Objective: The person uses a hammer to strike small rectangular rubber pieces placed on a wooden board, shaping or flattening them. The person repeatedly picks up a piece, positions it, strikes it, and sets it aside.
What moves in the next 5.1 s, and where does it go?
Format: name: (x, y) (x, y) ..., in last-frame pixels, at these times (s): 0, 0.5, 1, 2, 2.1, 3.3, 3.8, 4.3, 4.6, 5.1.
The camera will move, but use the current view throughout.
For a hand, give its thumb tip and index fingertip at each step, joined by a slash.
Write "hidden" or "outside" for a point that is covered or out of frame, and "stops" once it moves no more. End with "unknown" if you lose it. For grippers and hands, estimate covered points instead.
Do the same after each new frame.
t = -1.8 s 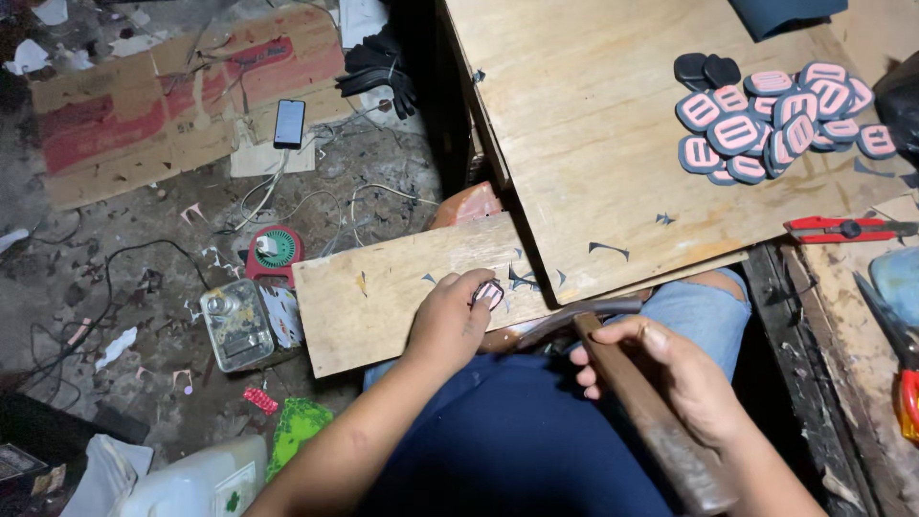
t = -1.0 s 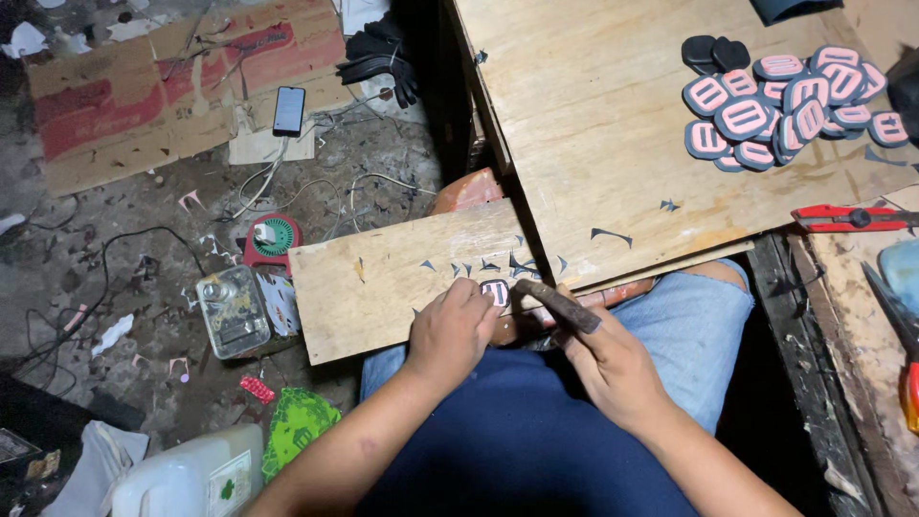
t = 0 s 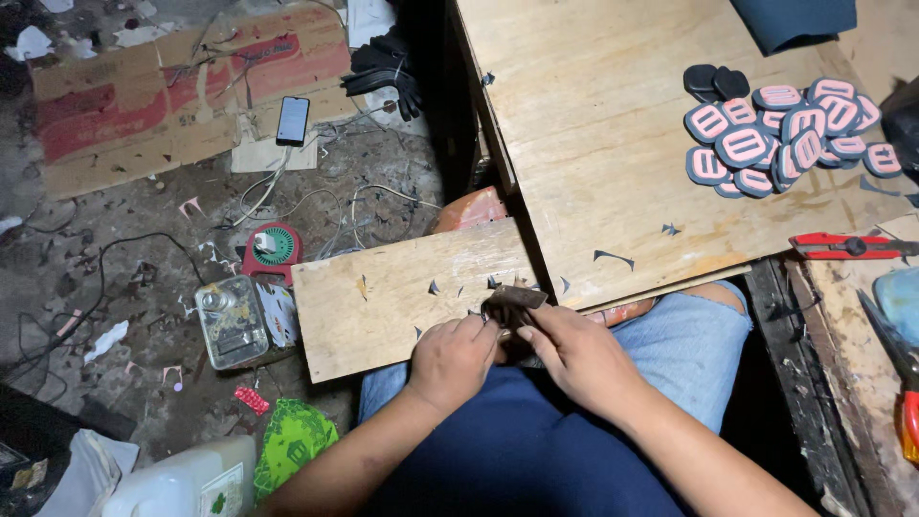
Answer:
hammer with wooden handle: (517, 307) (509, 305) (566, 290) (551, 290) (548, 288) (682, 156) (810, 104) stops
black rubber piece with pink buckle: (508, 325) (513, 299) (517, 273) (533, 273) (529, 274) (623, 184) outside outside outside outside
black rubber piece with pink buckle: (742, 145) (742, 145) (742, 145) (742, 145) (742, 145) (742, 145) (742, 145) (819, 45) outside outside
left hand: (494, 342)/(494, 330) (497, 325)/(486, 325) (512, 304)/(522, 285) (536, 306)/(540, 286) (535, 307)/(540, 287) (621, 194)/(619, 184) outside outside outside outside
right hand: (525, 332)/(518, 301) (517, 321)/(516, 301) (575, 295)/(572, 280) (588, 288)/(585, 264) (578, 292)/(577, 275) (759, 101)/(779, 53) outside outside outside outside

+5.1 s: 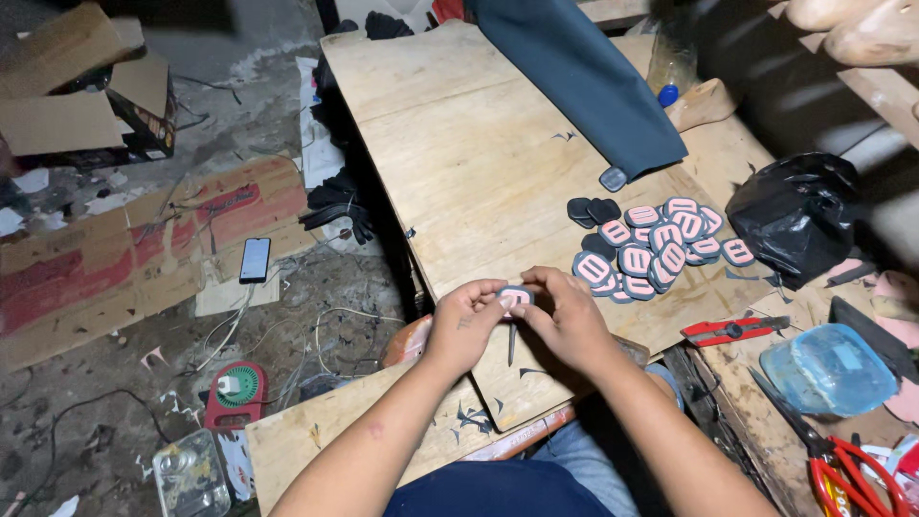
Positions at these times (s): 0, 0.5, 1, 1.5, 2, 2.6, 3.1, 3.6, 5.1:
hammer with wooden handle: (563, 332) (540, 322) (500, 281) (399, 219) (407, 215) (410, 210) (403, 210) (406, 205) (409, 198)
black rubber piece with pink buckle: (514, 297) (390, 276) (378, 260) (374, 260) (374, 254) (384, 241) (376, 234) (378, 237) (390, 229)
left hand: (507, 302)/(511, 289) (387, 273)/(387, 267) (375, 254)/(374, 252) (373, 252)/(368, 248) (366, 247)/(366, 245) (382, 236)/(377, 234) (373, 225)/(371, 224) (367, 231)/(366, 230) (383, 226)/(383, 226)
right hand: (519, 310)/(532, 277) (530, 352)/(536, 313) (439, 291)/(437, 268) (371, 243)/(388, 223) (372, 241)/(388, 224) (388, 224)/(401, 208) (386, 220)/(397, 202) (381, 217)/(394, 201) (394, 210)/(403, 192)

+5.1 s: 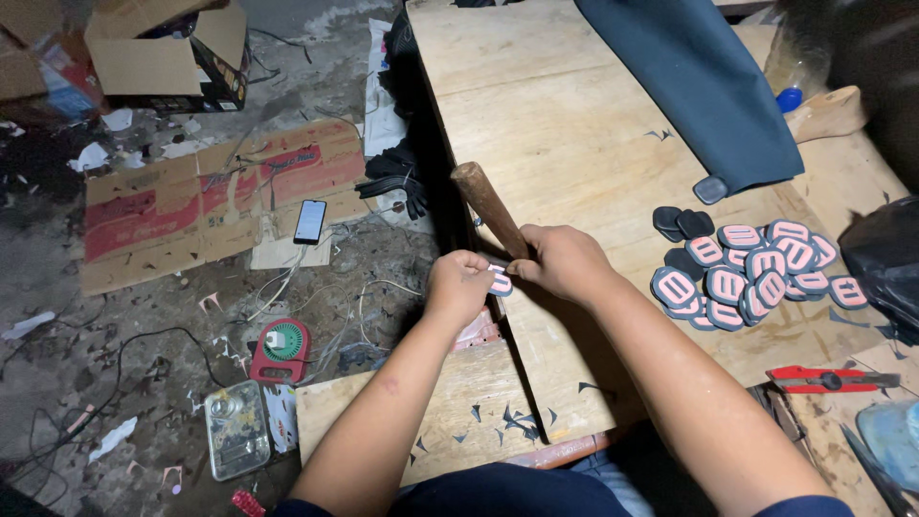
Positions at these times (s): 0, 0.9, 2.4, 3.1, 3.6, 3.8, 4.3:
hammer with wooden handle: (497, 221) (497, 219) (499, 208) (506, 214) (516, 210) (510, 199) (529, 206)
black rubber piece with pink buckle: (497, 280) (493, 277) (502, 260) (502, 267) (501, 260) stops
left hand: (490, 276)/(490, 275) (486, 271)/(483, 270) (493, 253)/(492, 253) (495, 261)/(492, 261) (491, 252)/(492, 253) (492, 251)/(493, 253) (499, 249)/(496, 252)
right hand: (514, 271)/(524, 249) (511, 267)/(520, 248) (522, 252)/(529, 235) (529, 261)/(538, 244) (524, 257)/(532, 241) (522, 250)/(533, 234) (531, 255)/(539, 239)

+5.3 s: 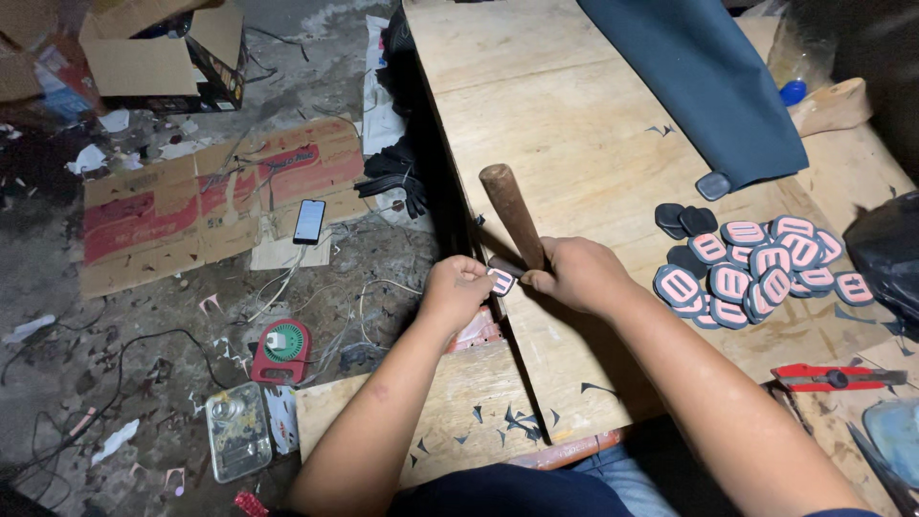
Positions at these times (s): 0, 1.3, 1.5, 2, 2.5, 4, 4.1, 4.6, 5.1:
hammer with wooden handle: (518, 227) (627, 367) (618, 496) outside outside outside outside outside outside
black rubber piece with pink buckle: (500, 281) (479, 361) (468, 471) outside outside outside outside stops
left hand: (497, 276)/(491, 276) (471, 364)/(466, 350) (457, 474)/(460, 465) outside outside outside outside stops
right hand: (529, 282)/(534, 261) (566, 371)/(575, 348) (591, 492)/(577, 455) outside outside outside outside outside outside

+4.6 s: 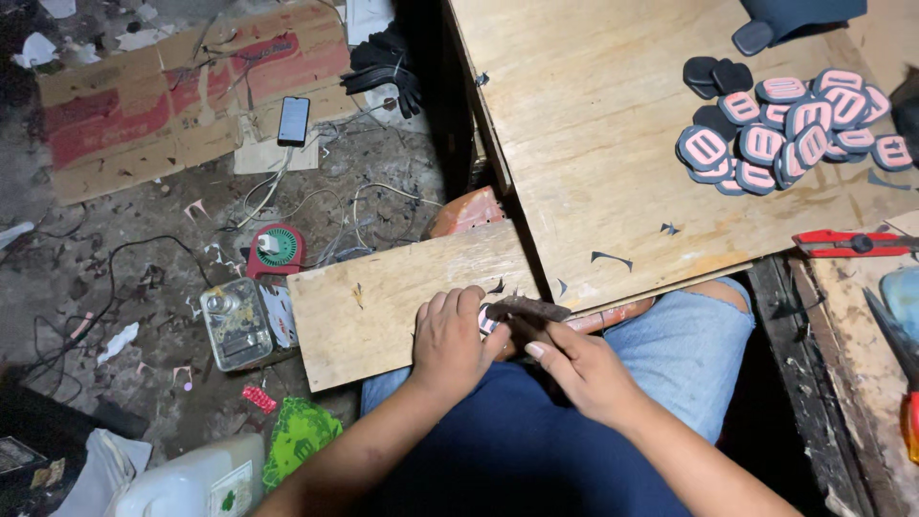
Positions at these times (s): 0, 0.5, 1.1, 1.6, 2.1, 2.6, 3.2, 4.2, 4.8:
hammer with wooden handle: (530, 320) (534, 319) (563, 319) (584, 294) (651, 240) (705, 265) (719, 273) (761, 257) (761, 257)
black rubber piece with pink buckle: (488, 319) (491, 317) (485, 319) (479, 307) (516, 287) (592, 321) (599, 339) (831, 107) (814, 95)
black rubber piece with pink buckle: (761, 144) (761, 144) (761, 144) (761, 144) (761, 144) (761, 144) (761, 144) hidden outside
left hand: (505, 332)/(483, 294) (498, 330)/(486, 299) (490, 338)/(476, 305) (479, 314)/(473, 302) (533, 285)/(536, 284) (654, 347)/(646, 341) (664, 369)/(662, 361) (588, 229)/(552, 216) (606, 219)/(575, 205)
right hand: (537, 351)/(536, 338) (539, 343)/(536, 334) (558, 347)/(552, 318) (577, 315)/(584, 267) (695, 254)/(712, 203) (809, 313)/(822, 261) (840, 325)/(852, 269) outside outside

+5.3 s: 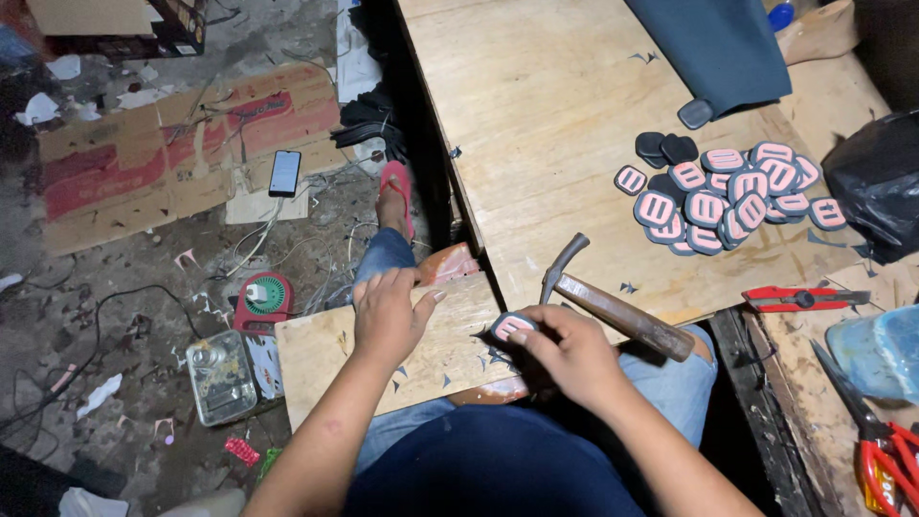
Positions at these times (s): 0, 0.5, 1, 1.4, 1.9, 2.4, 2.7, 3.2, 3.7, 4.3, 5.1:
hammer with wooden handle: (609, 309) (609, 309) (609, 309) (607, 308) (606, 302) (591, 213) (516, 176) (501, 186) (497, 185) (488, 186) (497, 179)
black rubber piece with pink buckle: (513, 327) (479, 408) (474, 414) (441, 332) (444, 303) (490, 244) (493, 241) (492, 242) (490, 239) stops
left hand: (439, 294)/(420, 278) (474, 410)/(480, 401) (474, 419)/(473, 409) (436, 332)/(431, 326) (438, 305)/(440, 297) (484, 242)/(485, 235) (489, 235)/(490, 232) (486, 235)/(485, 227) (484, 232)/(480, 231) stops
right hand: (521, 337)/(517, 321) (499, 426)/(496, 402) (534, 403)/(539, 384) (632, 359)/(640, 310) (566, 305)/(585, 269) (549, 242)/(560, 234) (515, 222)/(531, 201) (511, 230)/(526, 213) (511, 229)/(523, 211) (516, 226)/(526, 203) (513, 222)/(525, 206)

